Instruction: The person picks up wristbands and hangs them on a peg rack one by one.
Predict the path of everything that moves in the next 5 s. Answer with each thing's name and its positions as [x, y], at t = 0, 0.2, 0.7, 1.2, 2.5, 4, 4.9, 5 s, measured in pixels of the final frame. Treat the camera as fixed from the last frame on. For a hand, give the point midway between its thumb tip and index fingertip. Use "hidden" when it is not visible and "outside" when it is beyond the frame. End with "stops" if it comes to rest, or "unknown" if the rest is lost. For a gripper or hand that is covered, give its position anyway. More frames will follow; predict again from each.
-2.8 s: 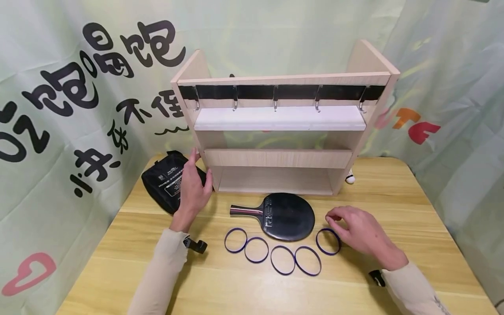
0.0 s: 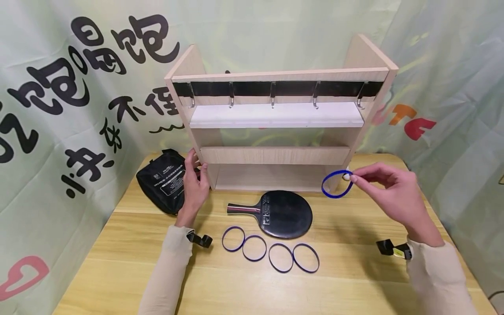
blue wristband: [337, 184] [343, 171] [355, 133] [358, 121] stops
right hand: [360, 178] [367, 164] [384, 122] [384, 111] [347, 181] [310, 248] [314, 242] [315, 240]

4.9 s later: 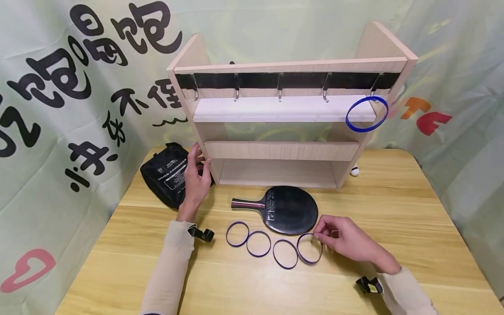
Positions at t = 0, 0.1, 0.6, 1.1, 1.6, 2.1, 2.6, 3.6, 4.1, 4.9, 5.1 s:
blue wristband: [310, 248] [309, 247] [308, 231] [307, 199] [308, 170] [316, 136] [327, 109] [322, 112] stops
right hand: [320, 240] [321, 238] [323, 224] [326, 201] [326, 178] [333, 146] [340, 120] [320, 141] [306, 166] [280, 226] [279, 234]

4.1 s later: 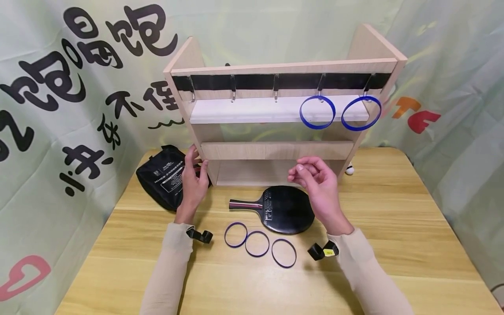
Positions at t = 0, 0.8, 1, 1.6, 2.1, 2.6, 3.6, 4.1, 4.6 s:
blue wristband: [283, 253] [283, 253] [283, 253] [283, 253] [286, 261] [278, 261] [265, 227] [263, 199] [266, 160]
right hand: [302, 165] [278, 225] [277, 233] [279, 246] [285, 251] [289, 257] [282, 227] [281, 201] [282, 166]

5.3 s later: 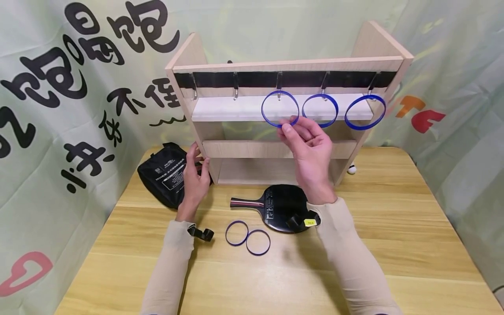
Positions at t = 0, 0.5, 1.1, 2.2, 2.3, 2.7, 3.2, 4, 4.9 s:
blue wristband: [258, 242] [258, 242] [258, 242] [257, 242] [257, 242] [257, 242] [259, 256] [239, 233] [232, 179]
right hand: [292, 125] [286, 128] [260, 185] [255, 233] [256, 233] [259, 234] [260, 245] [253, 229] [249, 185]

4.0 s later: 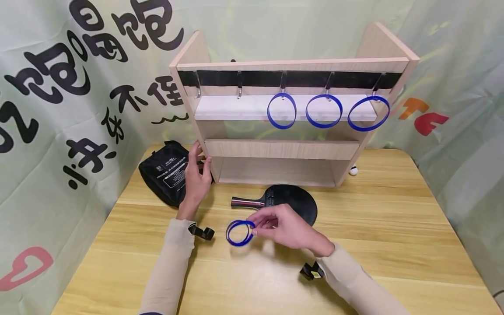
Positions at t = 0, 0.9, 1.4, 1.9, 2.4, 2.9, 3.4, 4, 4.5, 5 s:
blue wristband: [240, 233] [234, 178] [232, 147] [238, 102] [237, 109] [243, 112] stops
right hand: [254, 229] [251, 184] [249, 156] [248, 117] [244, 122] [254, 127] [249, 132] [241, 168] [229, 198] [230, 214]

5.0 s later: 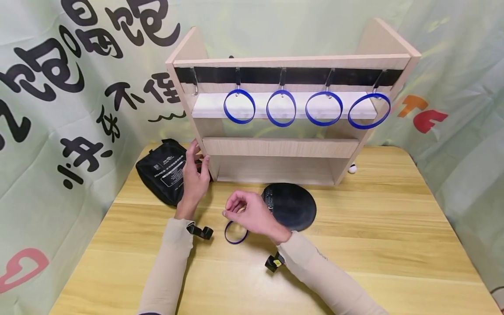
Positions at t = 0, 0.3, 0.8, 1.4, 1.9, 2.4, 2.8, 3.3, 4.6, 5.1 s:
blue wristband: [235, 231] [235, 231] [235, 232] [235, 240] [229, 242] [231, 244] [232, 241] [227, 230] [193, 159] [189, 116]
right hand: [229, 213] [230, 222] [234, 225] [237, 230] [235, 234] [240, 238] [241, 236] [239, 224] [214, 160] [208, 119]

